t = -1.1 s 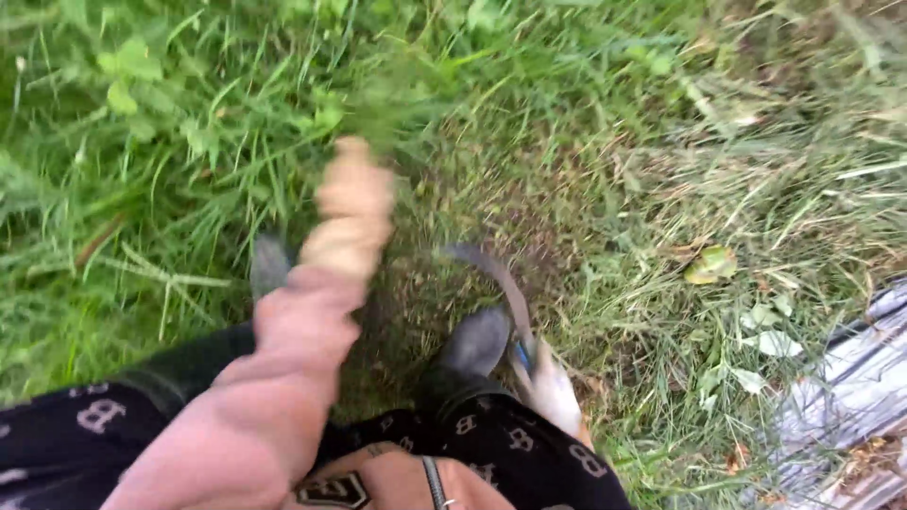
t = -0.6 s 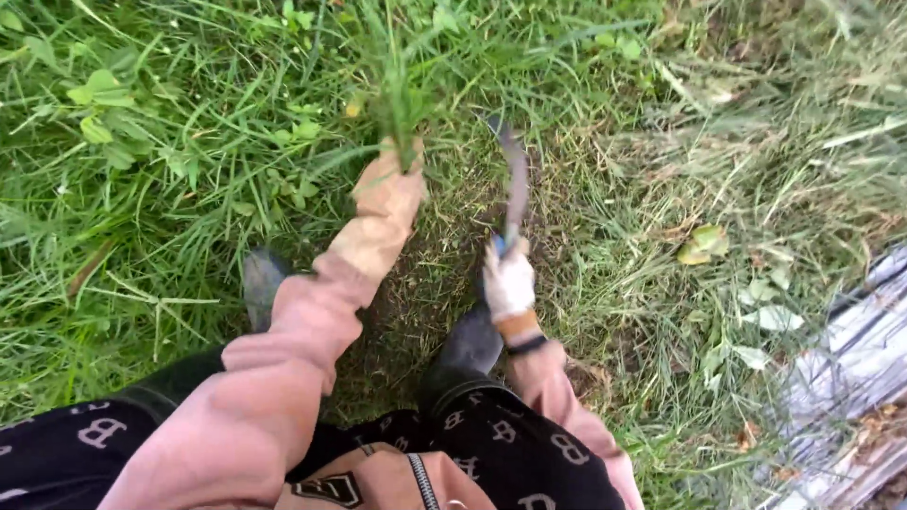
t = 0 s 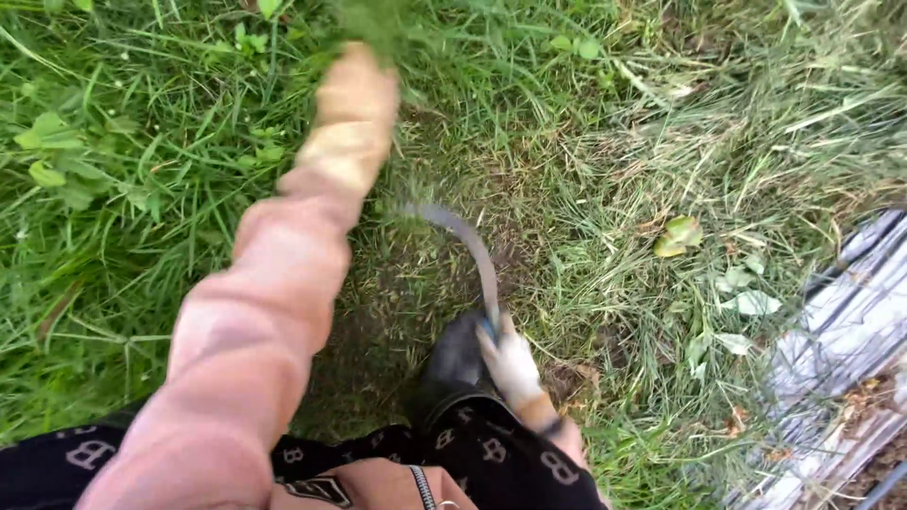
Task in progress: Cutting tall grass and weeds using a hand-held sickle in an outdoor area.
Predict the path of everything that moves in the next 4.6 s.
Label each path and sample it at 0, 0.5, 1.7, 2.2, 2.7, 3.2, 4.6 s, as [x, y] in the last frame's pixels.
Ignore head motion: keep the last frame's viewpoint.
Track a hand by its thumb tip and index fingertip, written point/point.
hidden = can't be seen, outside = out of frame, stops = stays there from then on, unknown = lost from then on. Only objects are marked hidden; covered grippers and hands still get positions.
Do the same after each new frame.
curved sickle with blue handle: [485, 269] [543, 199] [491, 177] [515, 245] [534, 159] [503, 216] [495, 257]
bunch of green grass: [368, 23] [494, 87] [403, 57] [335, 19] [444, 57] [507, 16] [428, 30]
left hand: [379, 77]/[379, 79] [515, 150]/[474, 142] [441, 97]/[395, 107] [379, 67]/[367, 73] [465, 107]/[430, 88] [461, 74]/[447, 58] [448, 44]/[431, 80]
right hand: [492, 335]/[488, 318] [507, 249]/[528, 249] [471, 222]/[481, 217] [508, 313]/[518, 309] [515, 205]/[513, 213] [482, 286]/[482, 280] [482, 326]/[485, 316]

